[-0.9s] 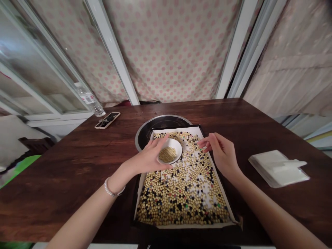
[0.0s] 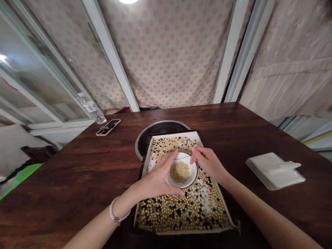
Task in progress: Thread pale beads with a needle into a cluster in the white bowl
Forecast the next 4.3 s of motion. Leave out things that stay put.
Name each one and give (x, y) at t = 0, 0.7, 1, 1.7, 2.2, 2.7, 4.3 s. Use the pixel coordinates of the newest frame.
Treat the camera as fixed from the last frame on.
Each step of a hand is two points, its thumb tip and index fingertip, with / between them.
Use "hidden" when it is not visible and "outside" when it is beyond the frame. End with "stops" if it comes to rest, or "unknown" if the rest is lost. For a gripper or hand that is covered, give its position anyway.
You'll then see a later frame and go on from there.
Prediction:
small white bowl of pale beads: (182, 170) (185, 166) (176, 160) (151, 148) (154, 150) (162, 155) hidden
shallow cardboard tray of mixed beads: (180, 181) (180, 181) (180, 181) (181, 177) (183, 180) (181, 180) (182, 175)
left hand: (185, 197)/(180, 149) (190, 187)/(182, 145) (181, 179)/(172, 139) (161, 164)/(137, 129) (164, 166)/(136, 130) (170, 171)/(146, 133) unknown
right hand: (192, 148)/(194, 162) (213, 133)/(210, 140) (216, 138)/(216, 144) (207, 150)/(207, 149) (207, 149)/(205, 147) stops

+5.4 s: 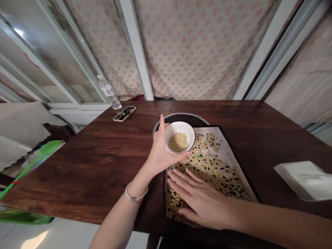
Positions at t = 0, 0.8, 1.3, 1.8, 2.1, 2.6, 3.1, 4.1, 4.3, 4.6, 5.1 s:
right hand: (181, 207)/(169, 179) (179, 199)/(174, 166) (178, 205)/(170, 173) (185, 189)/(178, 164) (182, 169)/(179, 154) (176, 194)/(171, 168) (186, 203)/(174, 176) (191, 222)/(172, 207) (190, 227)/(170, 209) (188, 225)/(170, 207) (182, 185)/(175, 165)

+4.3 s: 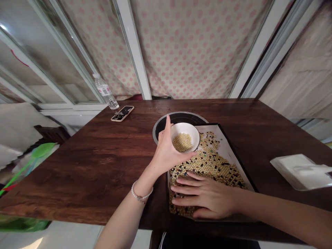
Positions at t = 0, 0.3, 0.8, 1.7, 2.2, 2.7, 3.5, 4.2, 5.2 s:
right hand: (195, 220)/(175, 204) (194, 218)/(175, 203) (185, 181)/(177, 162) (186, 186)/(178, 163) (181, 201)/(170, 172) (185, 173)/(180, 161) (187, 170)/(186, 153) (179, 163)/(180, 152) (186, 165)/(187, 151)

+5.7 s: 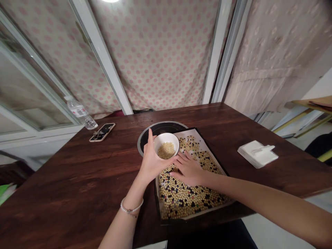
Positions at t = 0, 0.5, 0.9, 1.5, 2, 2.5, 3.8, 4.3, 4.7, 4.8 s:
small white bowl of pale beads: (167, 149) (168, 149) (179, 156) (181, 155) stops
right hand: (171, 175)/(169, 160) (178, 163)/(175, 150) (211, 137)/(206, 131) (212, 140)/(207, 139) (212, 143)/(210, 144) (212, 143)/(212, 144) (216, 139)/(210, 129) (214, 139)/(208, 132) (215, 139)/(210, 135) (215, 140)/(210, 135)

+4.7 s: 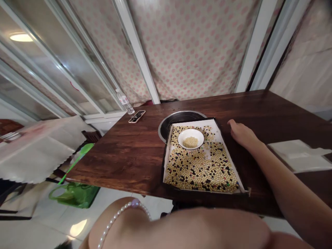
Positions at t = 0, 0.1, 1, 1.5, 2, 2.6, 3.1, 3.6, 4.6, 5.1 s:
right hand: (234, 130)/(229, 125) (235, 131)/(229, 125) (239, 130)/(236, 124) (236, 132)/(237, 128) (231, 133)/(232, 130) (231, 129)/(230, 128) (193, 139)/(196, 137) (194, 136)/(194, 136) (195, 142)/(190, 137) (195, 143)/(191, 138)

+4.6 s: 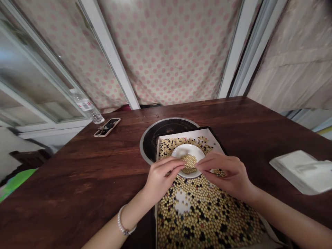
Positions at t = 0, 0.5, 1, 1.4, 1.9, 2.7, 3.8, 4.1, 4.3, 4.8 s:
left hand: (182, 168)/(188, 166) (185, 169)/(188, 166) (186, 169)/(189, 167) (188, 174)/(192, 172) (190, 176)/(193, 174) (189, 174)/(193, 173) stops
right hand: (203, 174)/(198, 170) (204, 174)/(199, 171) (204, 175)/(198, 172) (200, 175)/(195, 178) (199, 177)/(195, 180) (199, 178)/(194, 181) (201, 179)/(197, 180) (200, 177)/(196, 178) (200, 178)/(195, 179) (200, 177)/(193, 176)

